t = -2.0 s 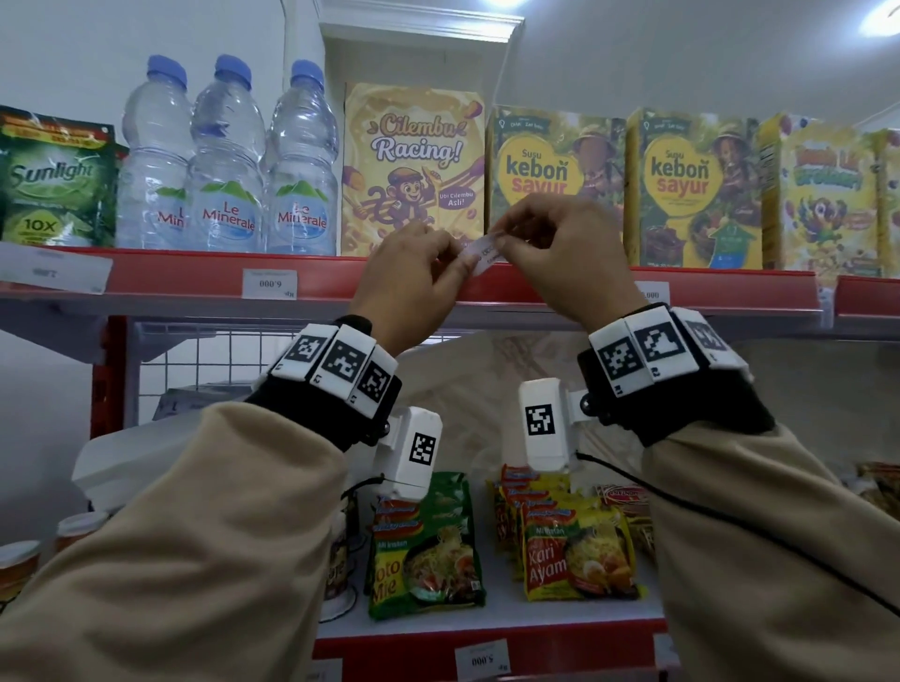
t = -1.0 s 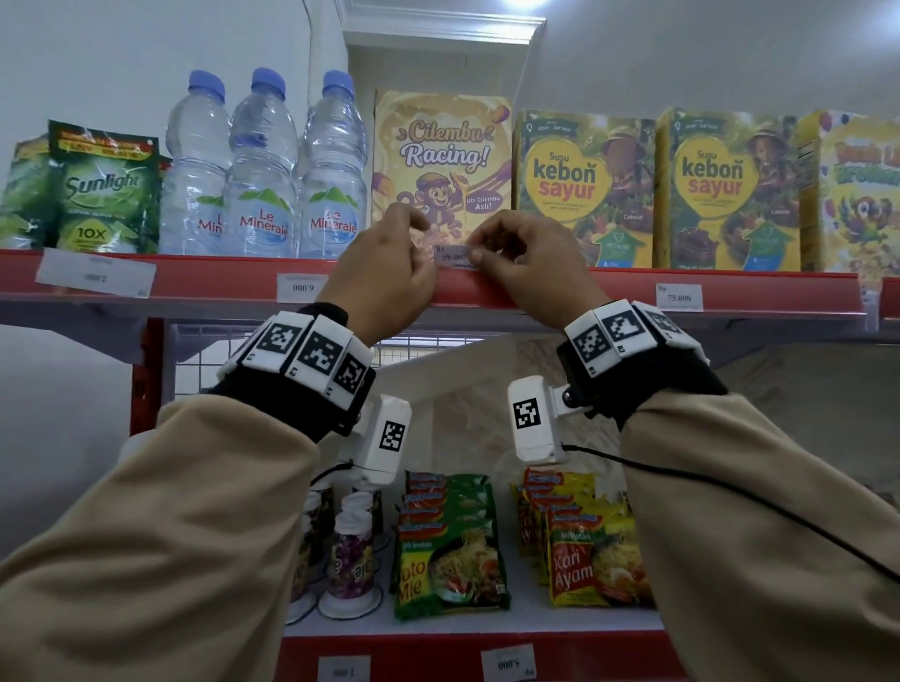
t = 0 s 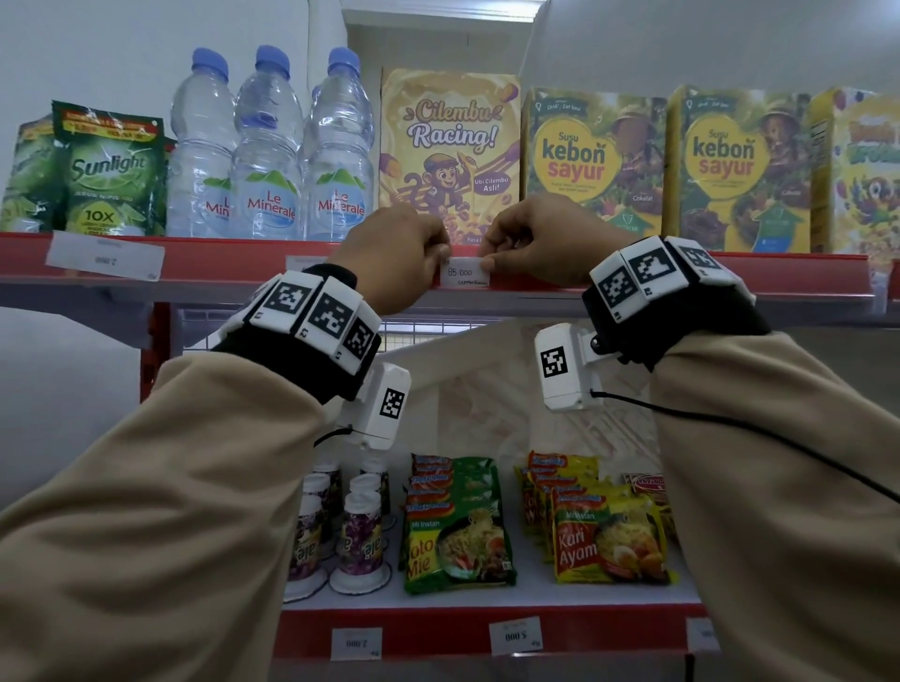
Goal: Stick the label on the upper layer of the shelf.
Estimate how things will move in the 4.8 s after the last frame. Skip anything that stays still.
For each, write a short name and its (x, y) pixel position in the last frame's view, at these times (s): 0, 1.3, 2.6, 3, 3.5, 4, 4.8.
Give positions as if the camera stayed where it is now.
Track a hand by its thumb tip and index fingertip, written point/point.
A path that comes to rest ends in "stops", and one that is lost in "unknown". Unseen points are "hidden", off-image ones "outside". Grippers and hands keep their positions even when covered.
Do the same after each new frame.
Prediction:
small white 6.000 price label: (307, 264) hidden (283, 266) (295, 265) (245, 212) (249, 236) (234, 233)
left hand: (448, 239)/(443, 241) (355, 249)/(377, 238) (271, 269)/(265, 235) (272, 268)/(262, 237) (252, 210)/(254, 239) (262, 238)/(256, 245) (229, 259)/(227, 223)
right hand: (482, 263)/(484, 258) (432, 267)/(445, 247) (277, 269)/(295, 251) (290, 238)/(299, 238) (259, 213)/(265, 194) (274, 217)/(257, 197) (265, 228)/(266, 222)

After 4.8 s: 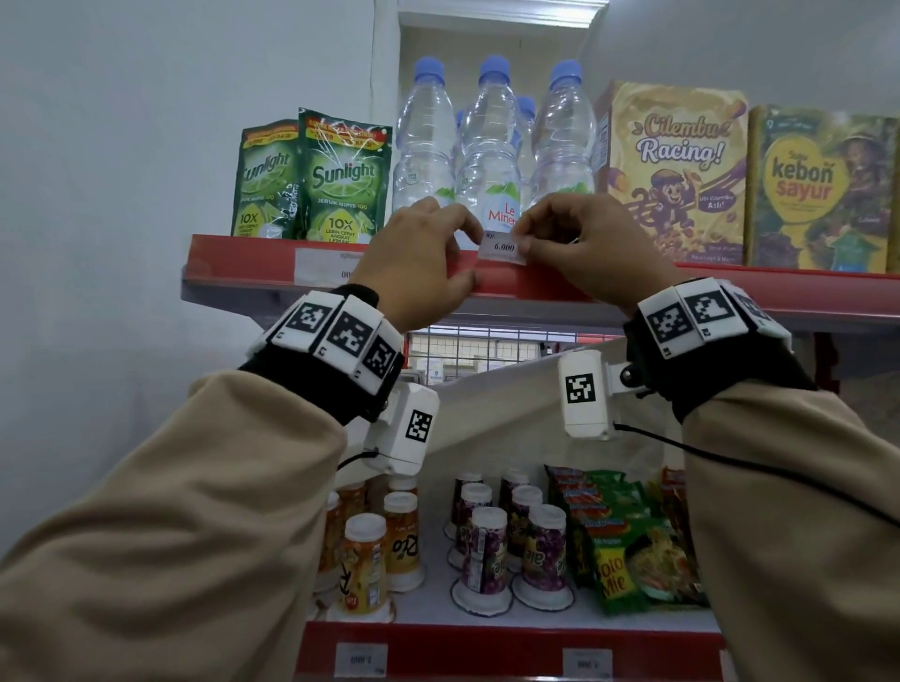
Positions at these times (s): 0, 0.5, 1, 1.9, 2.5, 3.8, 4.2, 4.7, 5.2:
small white 6.000 price label: (501, 247) (501, 266) (503, 276) (485, 281) hidden hidden (480, 282) stops
wide white Sunlight price label: (329, 267) (329, 267) (329, 267) (329, 267) (334, 269) (391, 193) (367, 225) (326, 217) (314, 251)
left hand: (482, 272)/(480, 236) (486, 269)/(480, 251) (485, 261)/(477, 256) (461, 271)/(464, 251) (324, 282)/(333, 242) (314, 227)/(297, 220) (313, 237)/(308, 244) (287, 270)/(268, 203) (286, 252)/(279, 231)
right hand: (522, 243)/(518, 236) (518, 259)/(518, 260) (516, 257)/(517, 261) (500, 273)/(490, 254) (374, 276)/(411, 252) (362, 226)/(377, 201) (342, 217)/(367, 190) (347, 206)/(339, 202) (316, 240)/(319, 228)

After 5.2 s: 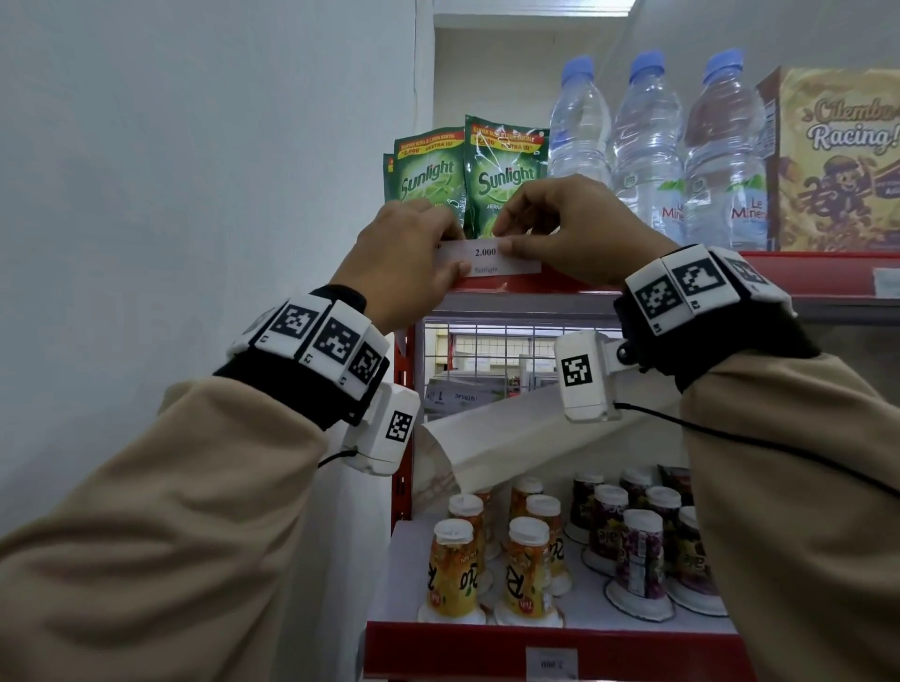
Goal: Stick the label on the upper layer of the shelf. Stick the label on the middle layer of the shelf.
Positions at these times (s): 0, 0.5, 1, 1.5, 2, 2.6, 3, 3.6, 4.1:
left hand: (468, 259)/(456, 238) (469, 256)/(459, 247) (467, 258)/(454, 246) (465, 257)/(451, 241) (475, 353)/(458, 302) outside/(392, 615) outside/(379, 615) outside/(480, 652) (469, 676)/(474, 661)
right hand: (502, 246)/(501, 233) (520, 268)/(530, 257) (522, 270)/(532, 256) (532, 268)/(535, 249) (552, 387)/(554, 365) outside/(530, 662) outside/(525, 659) outside/(539, 644) (545, 665)/(546, 651)

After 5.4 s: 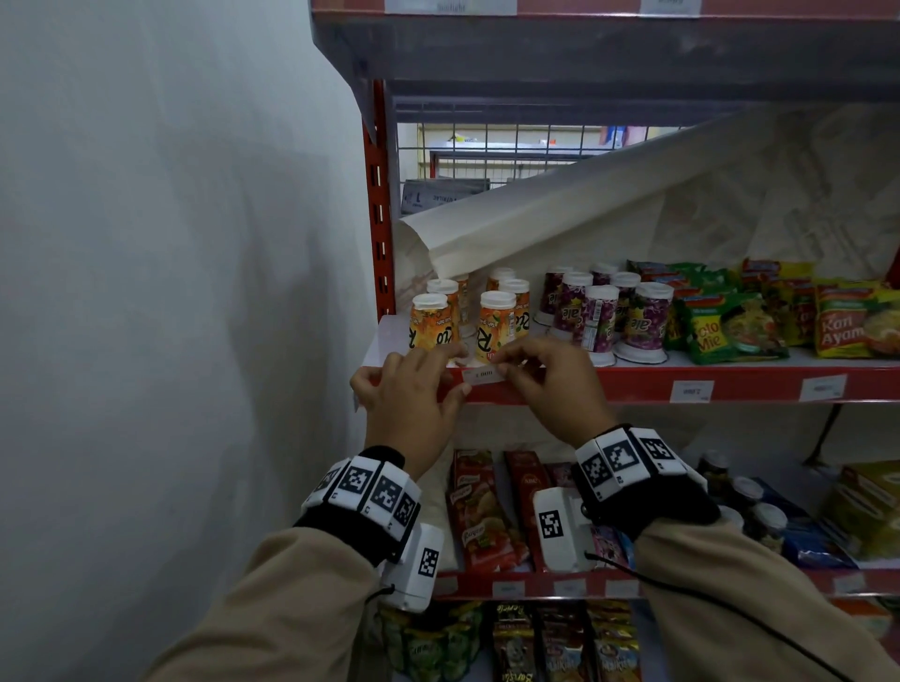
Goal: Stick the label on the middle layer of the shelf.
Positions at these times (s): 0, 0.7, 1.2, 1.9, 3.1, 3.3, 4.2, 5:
small white 2.000 price label: (482, 374) (477, 395) stops
small white 2.000 price label: (690, 391) (690, 391) (690, 391) (690, 391) (693, 393) (695, 380) (672, 374) (663, 387)
left hand: (468, 380)/(462, 357) (461, 381)/(452, 384) (466, 382)/(453, 378) (614, 394)/(605, 360) (654, 394)/(649, 384) (657, 389)/(649, 381) (660, 372)/(644, 377) (654, 380)/(644, 379)
right hand: (500, 364)/(492, 362) (494, 387)/(493, 381) (506, 391)/(506, 376) (645, 395)/(659, 377) (681, 394)/(684, 383) (694, 376)/(703, 371) (693, 362)/(685, 355) (679, 386)/(683, 380)

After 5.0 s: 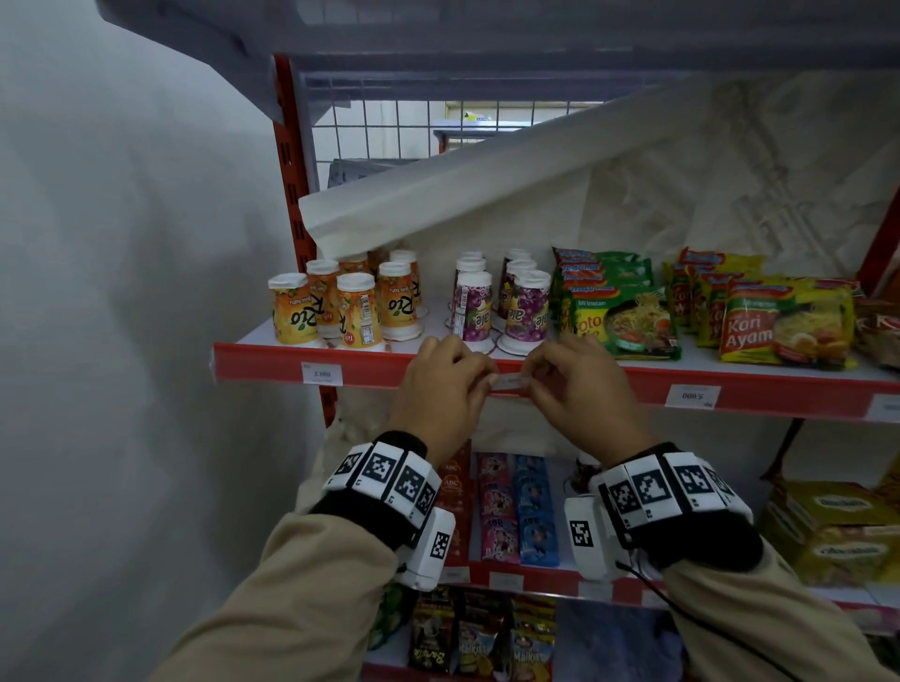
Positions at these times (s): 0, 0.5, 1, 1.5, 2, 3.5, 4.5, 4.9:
small white 5.000 price label: (692, 397) (692, 397) (692, 397) (692, 397) (692, 397) (675, 376) (653, 395) (653, 396)
left hand: (493, 373)/(489, 372) (492, 375)/(481, 376) (490, 373)/(482, 372) (480, 373)/(483, 363) (621, 405)/(625, 359) (660, 376)/(640, 378) (632, 384)/(621, 383) (635, 381)/(625, 385)
right hand: (524, 381)/(528, 375) (525, 385)/(529, 380) (525, 383)/(533, 377) (564, 400)/(578, 376) (669, 406)/(678, 384) (694, 368)/(690, 363) (678, 395)/(678, 385) (677, 393)/(679, 390)

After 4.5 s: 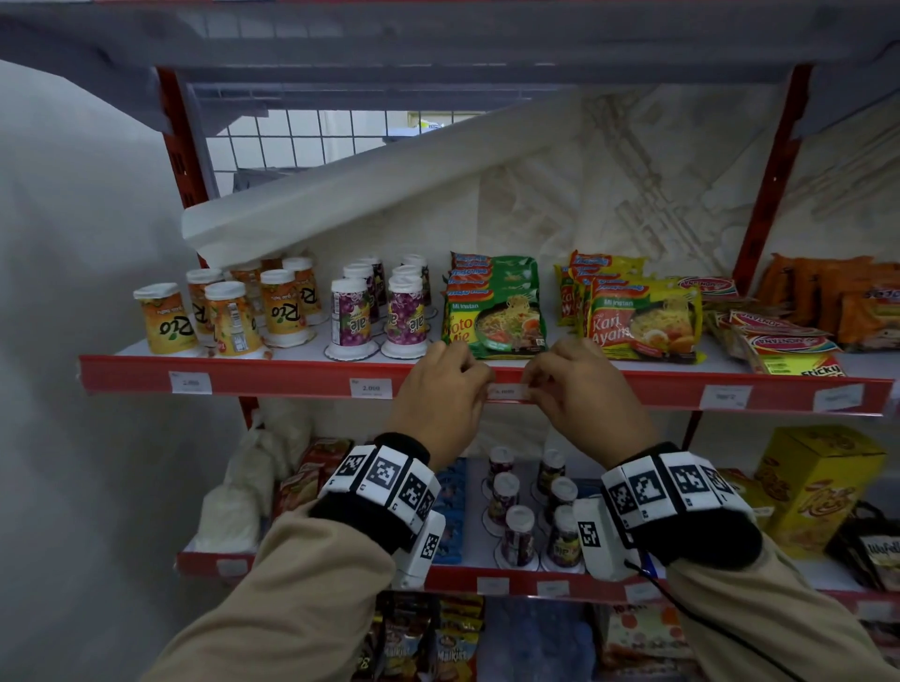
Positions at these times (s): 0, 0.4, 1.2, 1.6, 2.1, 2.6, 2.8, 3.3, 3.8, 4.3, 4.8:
small white price label: (724, 398) (724, 398) (724, 398) (724, 398) (724, 398) (736, 395) (723, 367) (690, 374) (689, 379) (713, 355) (690, 384)
left hand: (485, 382)/(479, 382) (485, 380)/(479, 383) (574, 397)/(572, 369) (658, 407)/(659, 377) (656, 395)/(658, 389) (669, 400)/(662, 389) (678, 385)/(658, 382) (670, 375)/(654, 382) (670, 385)/(653, 385) (686, 392)/(665, 370) (678, 387)/(668, 368)
right hand: (527, 391)/(528, 382) (525, 390)/(529, 387) (633, 400)/(651, 386) (695, 409)/(712, 385) (714, 403)/(717, 390) (710, 395)/(713, 392) (725, 364)/(734, 351) (710, 366)/(707, 348) (706, 369)/(704, 372) (733, 340)/(724, 338) (708, 370)/(694, 370)

